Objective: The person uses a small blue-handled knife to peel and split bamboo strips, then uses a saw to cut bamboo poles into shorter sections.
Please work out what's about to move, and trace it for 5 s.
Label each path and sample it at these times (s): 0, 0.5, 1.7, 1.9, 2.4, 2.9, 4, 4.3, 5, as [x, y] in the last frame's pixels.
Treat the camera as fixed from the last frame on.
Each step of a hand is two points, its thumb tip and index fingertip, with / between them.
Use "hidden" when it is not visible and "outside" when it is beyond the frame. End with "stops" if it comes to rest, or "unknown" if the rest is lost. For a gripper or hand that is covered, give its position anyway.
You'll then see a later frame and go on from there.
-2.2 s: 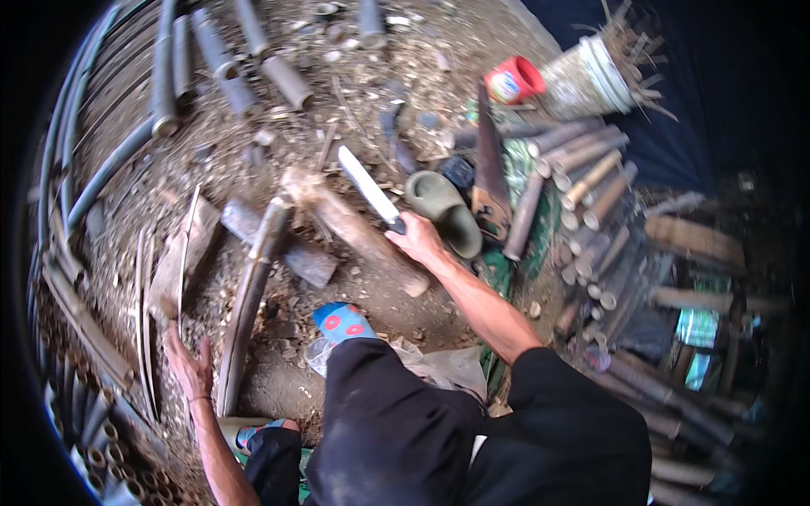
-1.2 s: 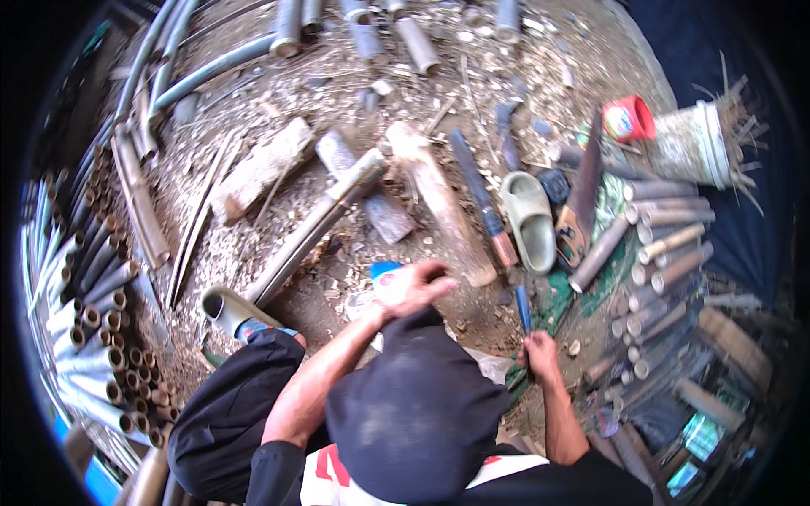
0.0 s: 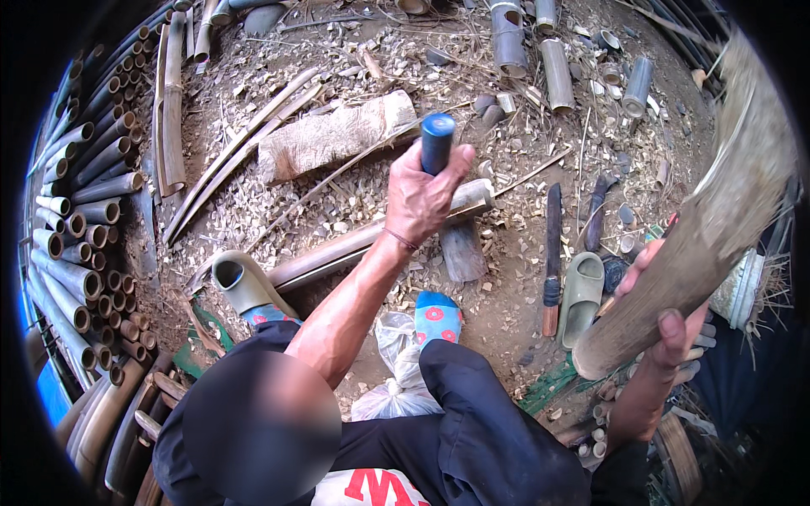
small blue-handled knife: [434, 164] [467, 167] [417, 205] [473, 265] [462, 270] [471, 256] [375, 240] [325, 261] [352, 269]
frayed wooden club: [690, 240] [677, 155] [583, 300] [613, 332] [613, 354] [602, 398] [570, 292] [478, 294] [539, 286]
left hand: [471, 151]/[457, 162] [502, 173]/[486, 176] [436, 206]/[433, 172] [527, 300]/[511, 287] [491, 307]/[492, 295] [495, 285]/[495, 266] [400, 216]/[400, 231] [349, 241]/[349, 254] [386, 245]/[377, 252]
right hand: [662, 318]/[669, 242] [622, 213]/[680, 134] [550, 331]/[577, 289] [574, 364]/[599, 321] [560, 389]/[578, 344] [516, 393]/[553, 332] [539, 294]/[550, 270] [475, 328]/[499, 285] [493, 286]/[529, 258]

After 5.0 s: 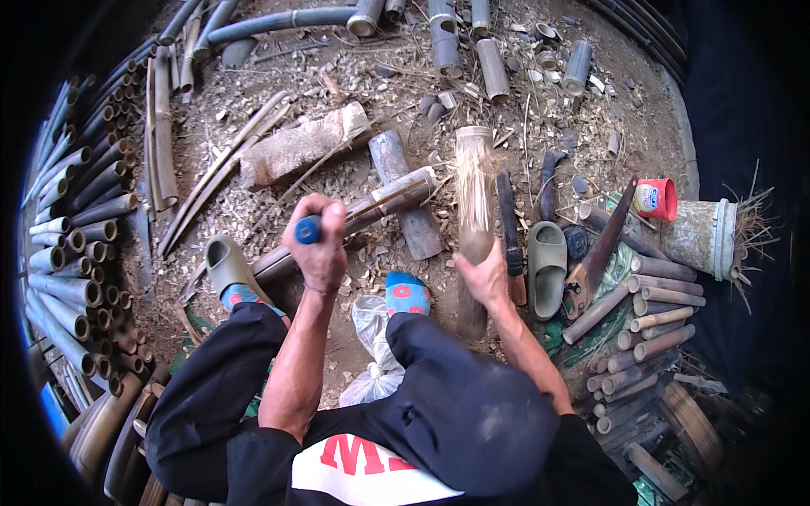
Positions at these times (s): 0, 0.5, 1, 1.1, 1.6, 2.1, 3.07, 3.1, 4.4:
small blue-handled knife: [316, 231] [571, 206] [637, 353] [615, 351] [506, 372] [466, 404] [433, 298] [430, 296] [393, 229]
frayed wooden club: [475, 228] [493, 215] stops
bamboo tube with a lengthwise slit: [344, 224] [344, 224] [363, 209] [358, 194] [411, 313] [413, 298] [417, 290] stops
left hand: [340, 206]/[336, 216] [491, 266]/[531, 221] [343, 260]/[328, 249] [374, 232]/[362, 212] [399, 298]/[420, 299] [389, 297]/[430, 305] [402, 300]/[435, 306] [403, 300]/[436, 306] [405, 305]/[432, 297]
right hand: [455, 257]/[488, 230] [582, 208]/[561, 198] [632, 387]/[646, 340] [607, 389]/[627, 338] [512, 423]/[525, 386] [480, 451]/[483, 421] [450, 339]/[447, 308] [449, 333]/[446, 302] [410, 256]/[410, 232]

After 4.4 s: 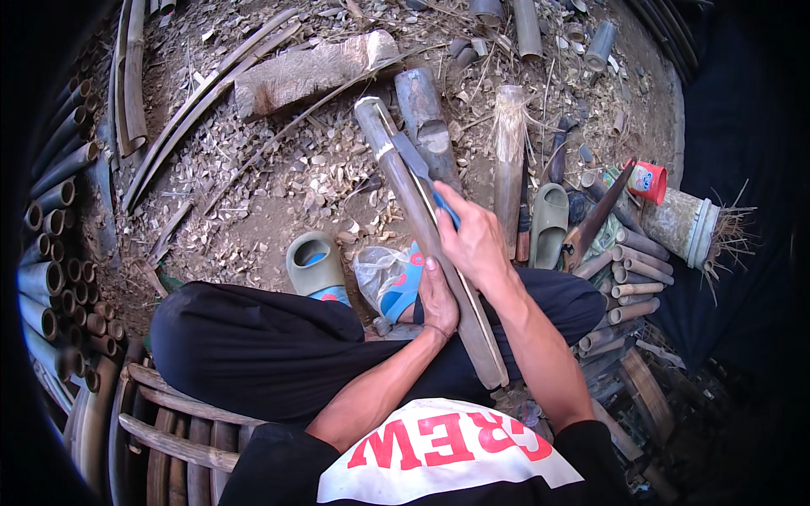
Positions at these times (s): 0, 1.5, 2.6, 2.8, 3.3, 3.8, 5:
small blue-handled knife: [427, 181] [492, 339] [421, 191] [423, 191] [397, 150] [545, 104] [490, 314]
bamboo tube with a lengthwise slit: [432, 240] [437, 250] [430, 242] [430, 240] [433, 240] [539, 273] [440, 248]
left hand: [426, 262]/[446, 253] [412, 254]/[454, 259] [420, 251]/[442, 245] [421, 251]/[444, 245] [419, 253]/[440, 249] [500, 222]/[432, 163] [424, 234]/[436, 238]
right hand: [445, 212]/[444, 186] [510, 376]/[511, 350] [441, 223]/[436, 189] [444, 221]/[437, 188] [410, 173]/[407, 145] [481, 37]/[485, 54] [503, 359]/[507, 326]

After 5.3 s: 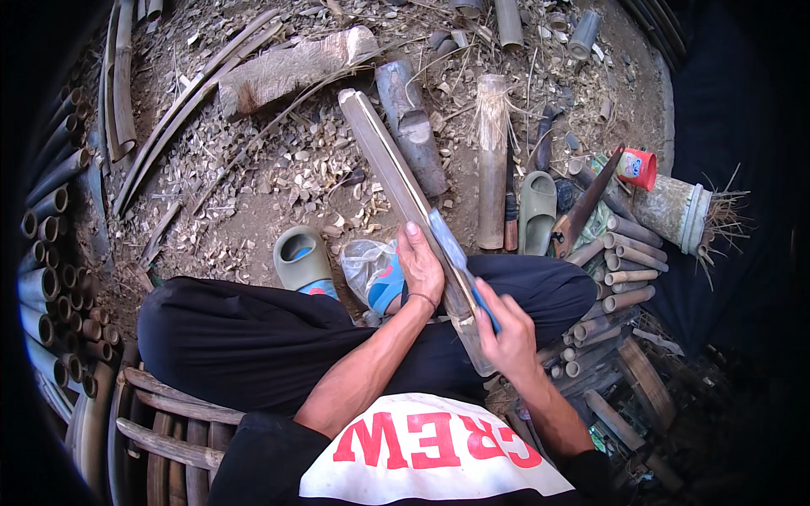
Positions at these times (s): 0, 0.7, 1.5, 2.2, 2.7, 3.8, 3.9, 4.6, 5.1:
small blue-handled knife: [464, 271] [402, 153] [475, 244] [489, 301] [462, 241] [391, 124] [395, 116] [497, 171] [489, 337]
bamboo tube with a lengthwise slit: [419, 228] [422, 230] [432, 234] [426, 228] [429, 231] [422, 228] [425, 223] [432, 245] [433, 245]
left hand: [409, 225]/[420, 225] [408, 226]/[422, 224] [410, 213]/[434, 215] [417, 217]/[413, 218] [423, 219]/[426, 230] [415, 213]/[422, 214] [414, 206]/[425, 205] [396, 229]/[448, 237] [394, 225]/[443, 234]
right hand: [481, 312]/[482, 280] [418, 180]/[415, 157] [485, 286]/[485, 250] [503, 348]/[505, 317] [478, 282]/[479, 251] [402, 143]/[400, 127] [406, 129]/[401, 114] [521, 227]/[522, 188] [510, 374]/[509, 347]

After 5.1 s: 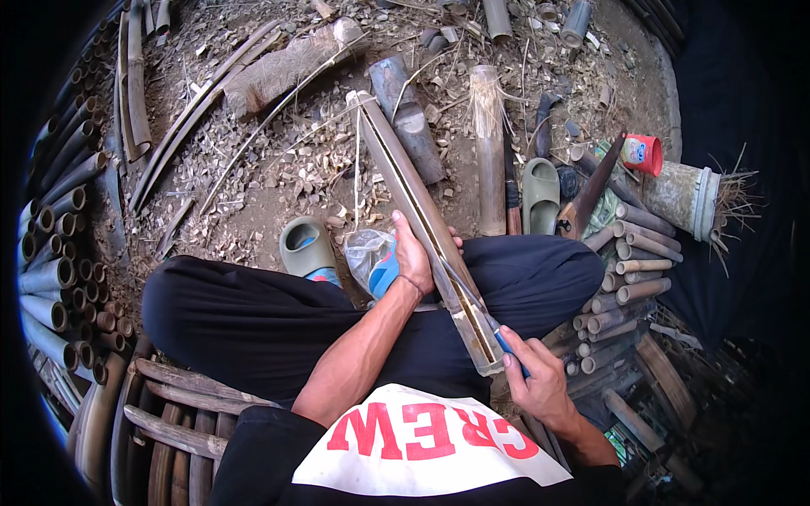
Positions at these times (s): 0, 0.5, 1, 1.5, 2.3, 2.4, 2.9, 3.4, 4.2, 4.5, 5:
small blue-handled knife: [486, 318] [450, 246] [415, 177] [382, 123] [456, 256] [450, 235] [398, 145] [379, 120] [471, 260] [436, 192] [393, 118]
bamboo tube with a lengthwise slit: [430, 230] [423, 223] [424, 223] [424, 222] [422, 218] [426, 218] [423, 216] [402, 192] [430, 214] stops
left hand: [390, 212]/[441, 220] [389, 210]/[439, 223] [396, 209]/[429, 208] [391, 206]/[425, 212] [394, 205]/[436, 220] [397, 204]/[437, 220] [400, 207]/[434, 215] [392, 198]/[426, 196] [409, 196]/[441, 205] [412, 195]/[437, 204] [416, 200]/[432, 201]
right hand: [510, 357]/[507, 327] [473, 287]/[470, 257] [437, 205]/[434, 182] [388, 135]/[389, 121] [475, 298]/[470, 266] [469, 276]/[462, 244] [416, 171]/[410, 147] [377, 138]/[378, 121] [486, 302]/[489, 270] [454, 229]/[455, 198] [407, 139]/[408, 120]

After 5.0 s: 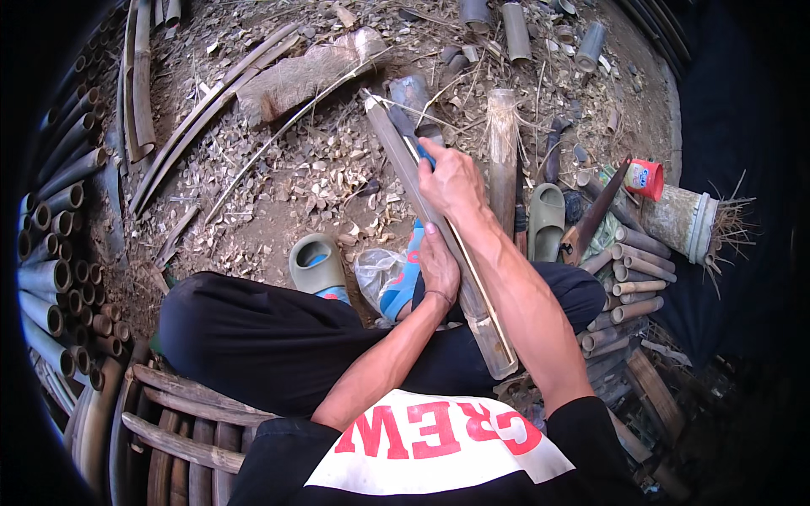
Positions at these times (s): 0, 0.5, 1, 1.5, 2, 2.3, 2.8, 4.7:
small blue-handled knife: [411, 139] [424, 100] [529, 161] [466, 185] [461, 190] stops
machete with a brown handle: [520, 209] [520, 209] [520, 209] [520, 209] [520, 209] [507, 187] [512, 243] [544, 241]
bamboo tube with a lengthwise slit: [442, 234] [441, 248] [331, 180] [343, 174] stops
long thin bamboo strip: [282, 129] [282, 129] [282, 129] [282, 129] [307, 106] [241, 97] [365, 149] [557, 96]
left hand: [429, 222]/[441, 220] [425, 205]/[438, 216] [292, 175]/[305, 178] [339, 169]/[358, 197] [248, 139]/[255, 135] [205, 104]/[194, 94] [331, 131]/[318, 122] [496, 106]/[517, 94]
right hand: [424, 162]/[424, 141] [436, 119]/[446, 87] [524, 187]/[530, 178] [470, 212]/[480, 194] [540, 207]/[560, 199] [504, 213]/[517, 205] [493, 284]/[499, 272] [529, 269]/[521, 262]

